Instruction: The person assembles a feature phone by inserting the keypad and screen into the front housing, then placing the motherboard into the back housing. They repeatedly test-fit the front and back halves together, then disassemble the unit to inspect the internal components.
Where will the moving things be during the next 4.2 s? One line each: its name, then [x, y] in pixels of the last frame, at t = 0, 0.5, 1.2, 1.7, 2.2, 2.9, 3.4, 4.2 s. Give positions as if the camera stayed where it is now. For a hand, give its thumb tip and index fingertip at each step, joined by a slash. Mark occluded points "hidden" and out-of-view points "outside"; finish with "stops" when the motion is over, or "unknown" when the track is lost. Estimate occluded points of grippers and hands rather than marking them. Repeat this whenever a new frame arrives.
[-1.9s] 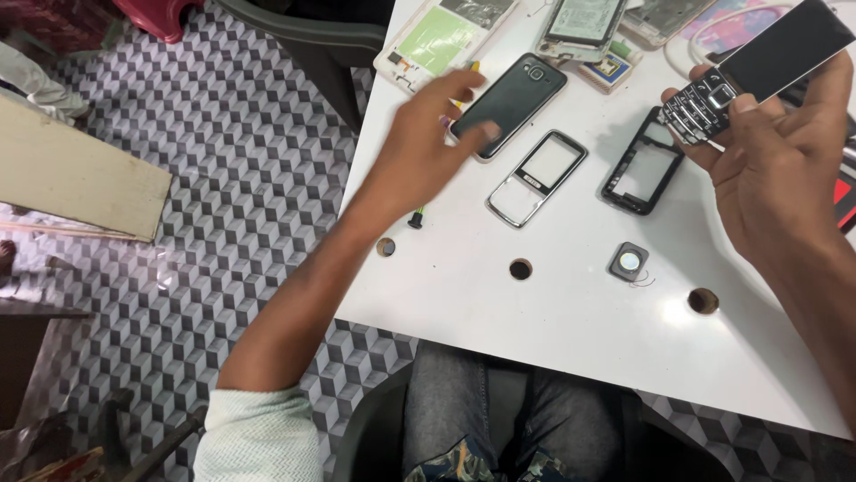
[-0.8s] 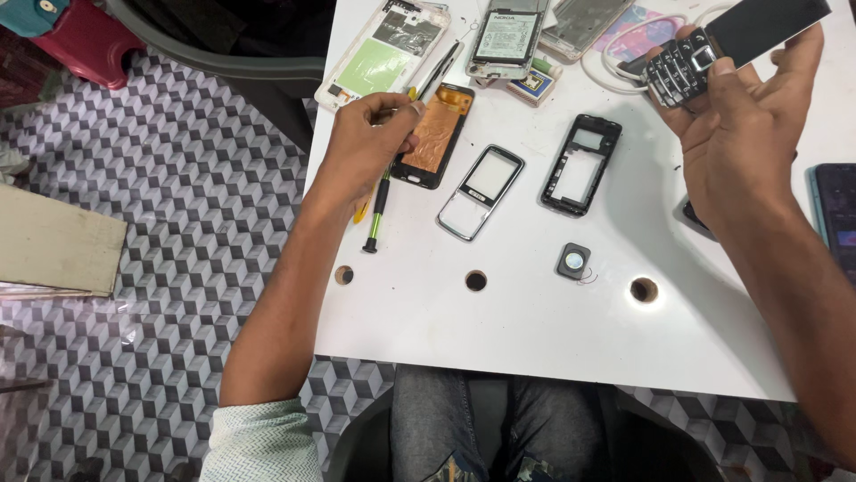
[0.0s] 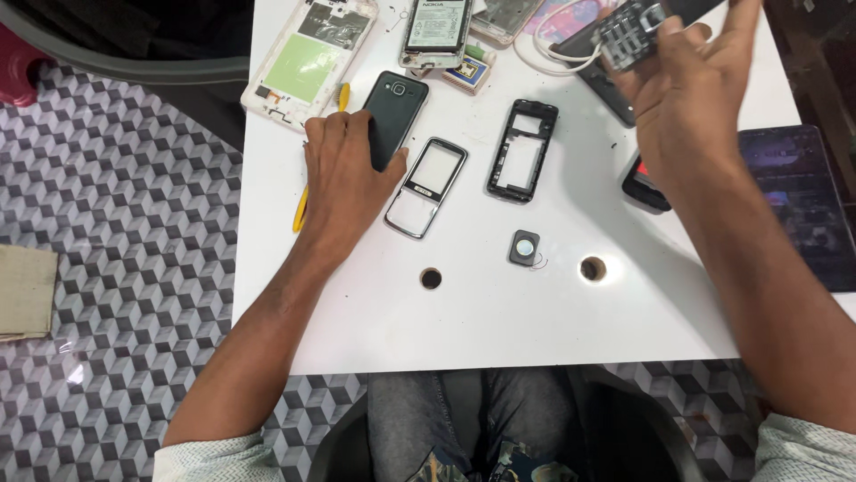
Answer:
feature phone board with screen and keypad: [655, 19] [502, 125] [519, 112] [522, 107] [505, 118] [498, 127] [507, 124] [481, 141]
silver front housing: [427, 187] [427, 187] [427, 187] [435, 184] [434, 177] [436, 178] [431, 148] [479, 143]
left hand: [400, 158]/[366, 117] [417, 157]/[401, 140] [446, 209]/[417, 159] [440, 210]/[409, 152] [440, 204]/[415, 154] [442, 206]/[414, 160] [411, 154]/[408, 138] [460, 190]/[488, 147]
right hand: [670, 27]/outside [511, 143]/[513, 83] [526, 132]/[525, 73] [530, 129]/[537, 64] [515, 146]/[542, 52] [502, 154]/[489, 98] [512, 145]/[495, 104] [490, 173]/[477, 129]

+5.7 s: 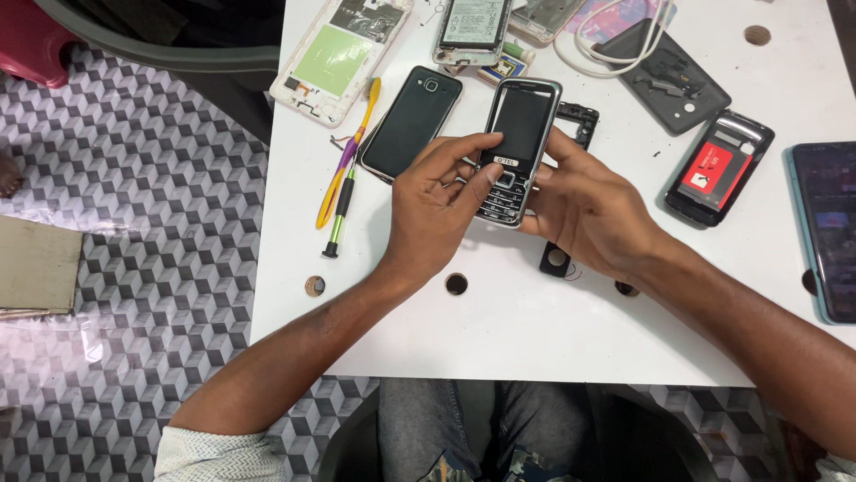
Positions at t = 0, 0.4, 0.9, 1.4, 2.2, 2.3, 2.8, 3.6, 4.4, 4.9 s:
left hand: [497, 174]/[504, 138] [487, 166]/[503, 141] [486, 163]/[491, 153] [478, 161]/[484, 148] [486, 187]/[495, 140] [488, 192]/[493, 138] [488, 192]/[484, 130] [477, 170]/[486, 142] [473, 169]/[482, 146] [481, 176]/[490, 150]
right hand: [538, 171]/[501, 127] [534, 164]/[501, 137] [541, 158]/[497, 156] [536, 156]/[509, 175] [538, 158]/[512, 150] [537, 159]/[511, 151] [535, 163]/[510, 152] [535, 166]/[504, 154] [522, 190]/[504, 176] [532, 170]/[505, 161]

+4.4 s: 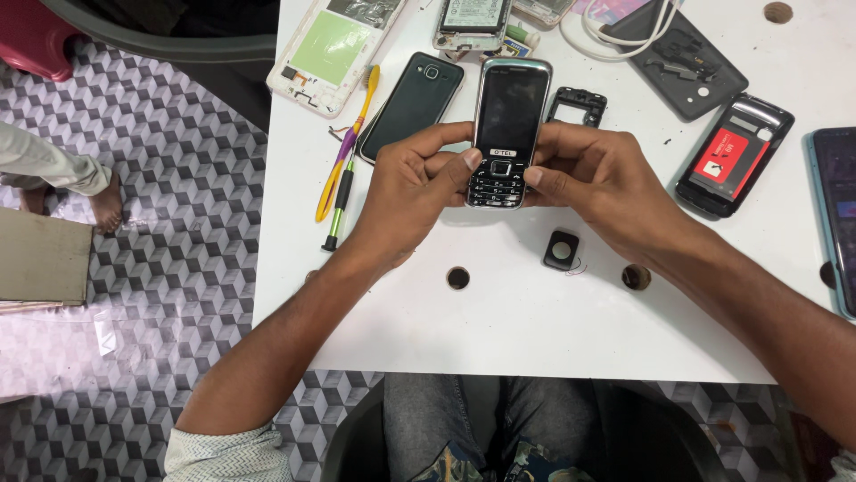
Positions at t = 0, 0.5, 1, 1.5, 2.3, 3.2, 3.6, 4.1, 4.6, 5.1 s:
feature phone board with screen and keypad: [508, 134] [516, 139] [526, 129] [529, 127] [534, 121] [538, 127] [542, 129] [540, 129] [535, 127] [543, 129]
silver front housing: [507, 138] [515, 144] [525, 134] [526, 131] [531, 125] [537, 131] stops
left hand: [476, 156]/[486, 130] [484, 162]/[494, 135] [493, 166]/[510, 131] [493, 192]/[508, 124] [501, 194]/[516, 153] [499, 195]/[519, 175] [503, 202]/[509, 112] [507, 212]/[511, 128] [498, 195]/[503, 122] [496, 185]/[511, 161]
right hand: [527, 177]/[509, 163] [539, 156]/[510, 147] [541, 152]/[524, 153] [547, 148]/[526, 146] [548, 143]/[533, 152] [564, 136]/[545, 163] [566, 142]/[538, 147] [558, 143]/[523, 138] [561, 141]/[527, 146] [560, 148]/[528, 146]

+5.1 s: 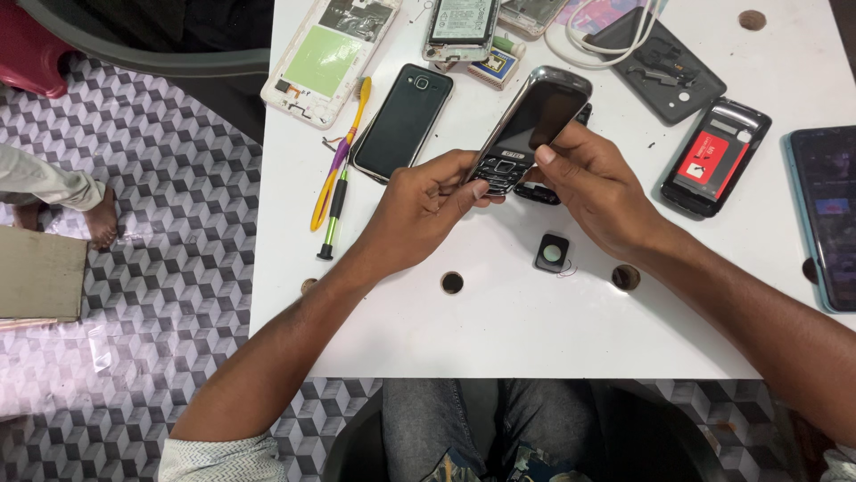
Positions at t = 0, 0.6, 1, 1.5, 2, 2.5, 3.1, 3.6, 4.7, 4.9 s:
feature phone board with screen and keypad: [528, 134] [529, 131] [541, 158] [536, 156] [541, 149] [552, 161] [550, 162] [553, 146] [535, 109] [545, 107]
silver front housing: [524, 139] [526, 135] [604, 156] [599, 149] [602, 132] [615, 129] [614, 134] [609, 112] [532, 113] [541, 111]
left hand: [485, 188]/[499, 166] [482, 193]/[489, 157] [488, 184]/[506, 149] [482, 180]/[502, 146] [488, 182]/[509, 149] [490, 195]/[512, 154] [483, 183]/[496, 154] [488, 172]/[500, 156] [486, 163]/[493, 139] [492, 164]/[501, 146]
right hand: [545, 151]/[515, 150] [544, 144]/[515, 137] [543, 163]/[518, 119] [534, 202]/[523, 116] [539, 189]/[522, 115] [556, 187]/[532, 130] [543, 199]/[523, 142] [539, 173]/[533, 127] [569, 111]/[546, 115] [583, 112]/[566, 118]

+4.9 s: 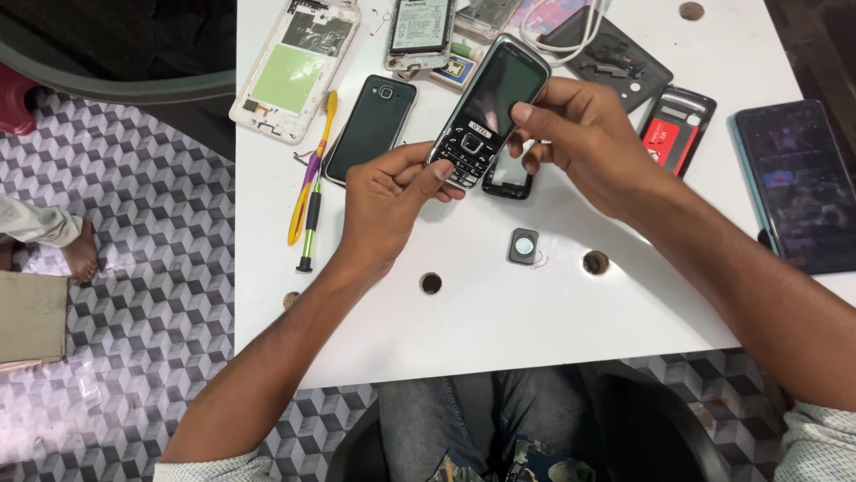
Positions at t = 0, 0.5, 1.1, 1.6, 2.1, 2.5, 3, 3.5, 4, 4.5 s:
feature phone board with screen and keypad: [487, 112] [500, 116] [512, 85] [510, 153] [503, 168] [493, 171] [495, 173] [497, 172] [507, 166] [523, 101]
silver front housing: [484, 116] [498, 120] [510, 89] [518, 243] [508, 243] [497, 251] [501, 252] [510, 254] [516, 213] [526, 91]
left hand: [445, 169]/[453, 152] [477, 167]/[481, 164] [397, 93]/[419, 54] [506, 263]/[514, 228] [494, 239]/[519, 216] [490, 246]/[504, 209] [494, 229]/[511, 209] [516, 250]/[526, 226] [506, 245]/[529, 197] [506, 118]/[512, 54]
right hand: [520, 114]/[507, 121] [521, 86]/[532, 111] [539, 73]/[530, 56] [531, 204]/[533, 200] [524, 212]/[521, 205] [520, 219]/[519, 213] [522, 217]/[535, 219] [540, 217]/[568, 233] [547, 181]/[541, 175] [542, 96]/[555, 74]

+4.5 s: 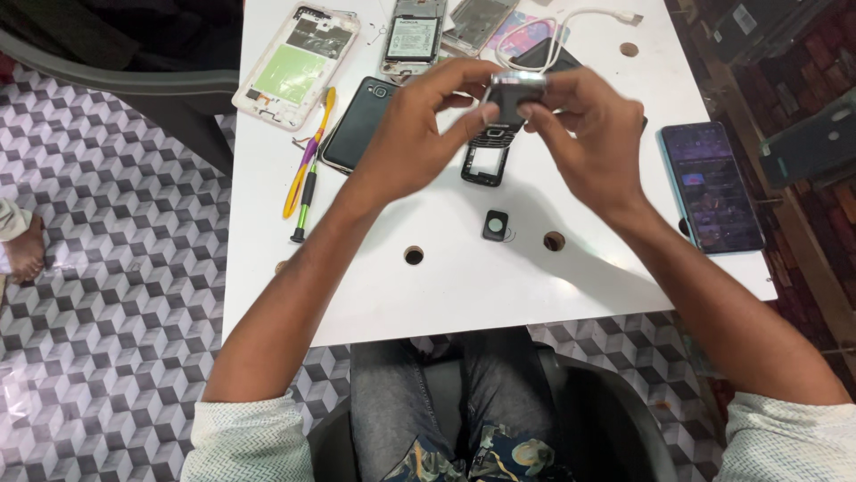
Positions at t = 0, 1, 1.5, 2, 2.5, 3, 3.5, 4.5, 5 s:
feature phone board with screen and keypad: [510, 107] [499, 149] [494, 148] [479, 242] [481, 378] [503, 409] [499, 414] [498, 416] [499, 408]
silver front housing: [512, 99] [499, 151] [493, 150] [478, 242] [481, 378] [502, 411] stops
black back housing frame: [487, 155] [470, 167] [451, 177] [399, 242] [451, 363] [480, 394] stops
left hand: [498, 116]/[504, 67] [474, 144]/[466, 148] [461, 138]/[476, 150] [359, 243]/[382, 214] [428, 388]/[441, 345] [468, 421]/[478, 379] [465, 408]/[480, 375] [479, 422]/[483, 383] [466, 411]/[482, 381]
right hand: [524, 106]/[535, 90] [521, 128]/[525, 132] [515, 129]/[523, 135] [515, 222]/[516, 221] [508, 355]/[507, 348] [527, 395]/[523, 382] [522, 402]/[518, 391] [519, 405]/[514, 386] [522, 398]/[519, 379]

